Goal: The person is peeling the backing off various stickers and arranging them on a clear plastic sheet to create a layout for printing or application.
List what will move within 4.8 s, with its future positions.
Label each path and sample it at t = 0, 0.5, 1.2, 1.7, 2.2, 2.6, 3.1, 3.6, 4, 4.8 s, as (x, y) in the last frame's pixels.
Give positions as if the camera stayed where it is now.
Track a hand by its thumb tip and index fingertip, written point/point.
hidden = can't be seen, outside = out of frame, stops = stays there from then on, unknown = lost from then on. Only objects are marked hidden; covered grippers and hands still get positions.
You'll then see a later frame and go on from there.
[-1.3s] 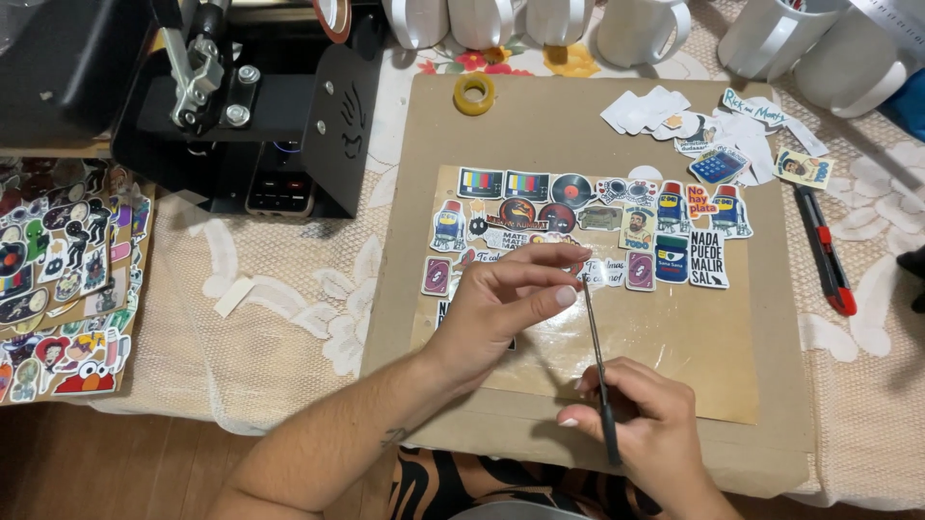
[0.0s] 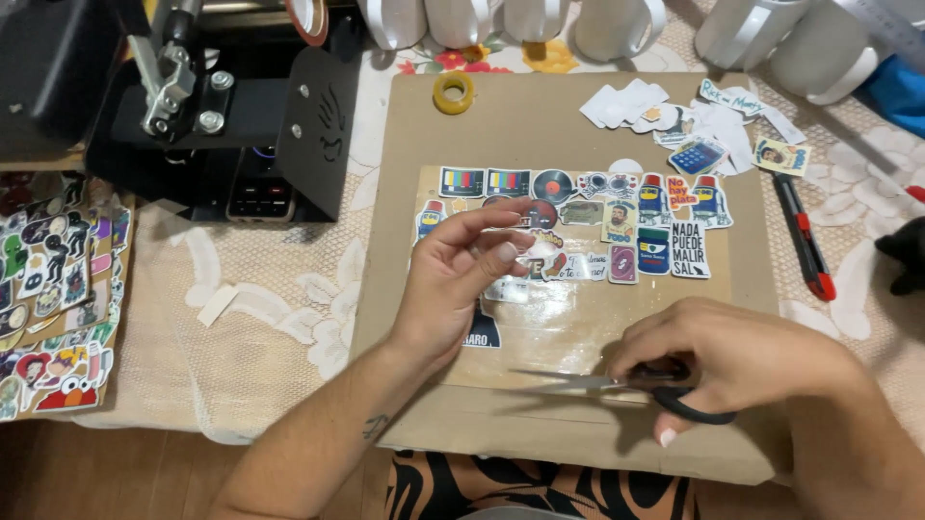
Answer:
black-handled scissors: (630, 387) (668, 344) stops
Bubbaloo logo sticker with white back: hidden hidden hidden (627, 108) (625, 115) (633, 215) (580, 271) (592, 277) (606, 279) (590, 329)
left hand: (517, 252)/(515, 222) (511, 244)/(504, 228) (492, 231)/(505, 225) (497, 236)/(503, 219) (496, 238)/(502, 224) (514, 257)/(522, 247) (579, 321)/(577, 273) (593, 325)/(587, 272) (590, 331)/(579, 267) (563, 316)/(569, 313)
right hand: (661, 440)/(621, 398) (697, 267)/(693, 262) (602, 125)/(622, 113) (607, 135)/(623, 99) (639, 123)/(644, 129) (659, 227)/(661, 209) (610, 272)/(592, 251) (616, 280)/(602, 262) (607, 285)/(608, 262) (605, 302)/(603, 263)

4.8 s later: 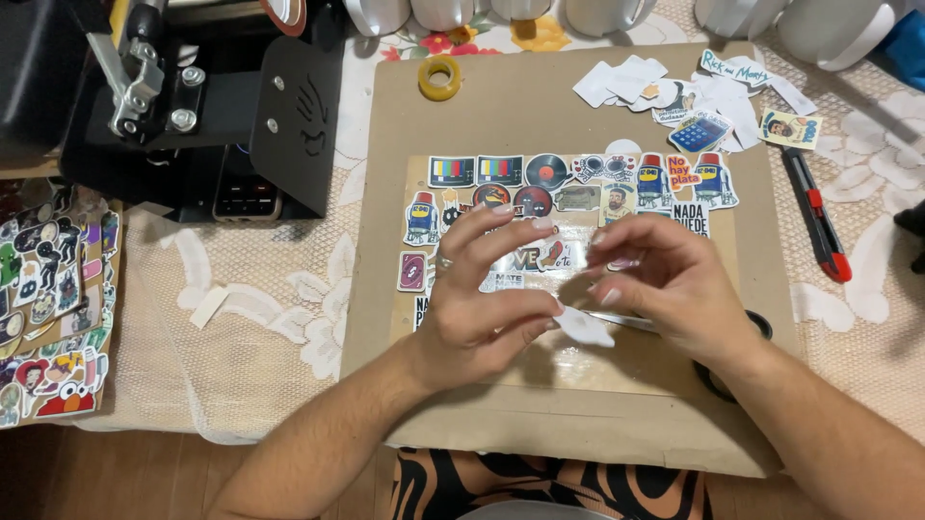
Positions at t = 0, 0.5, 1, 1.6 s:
Bubbaloo logo sticker with white back: (584, 326) (565, 277) (635, 187) (576, 223)
left hand: (555, 313)/(561, 309) (546, 270)/(546, 271) (543, 267)/(537, 244) (561, 294)/(536, 239)
right hand: (602, 295)/(599, 253) (578, 288)/(580, 274) (649, 189)/(645, 176) (590, 226)/(581, 188)

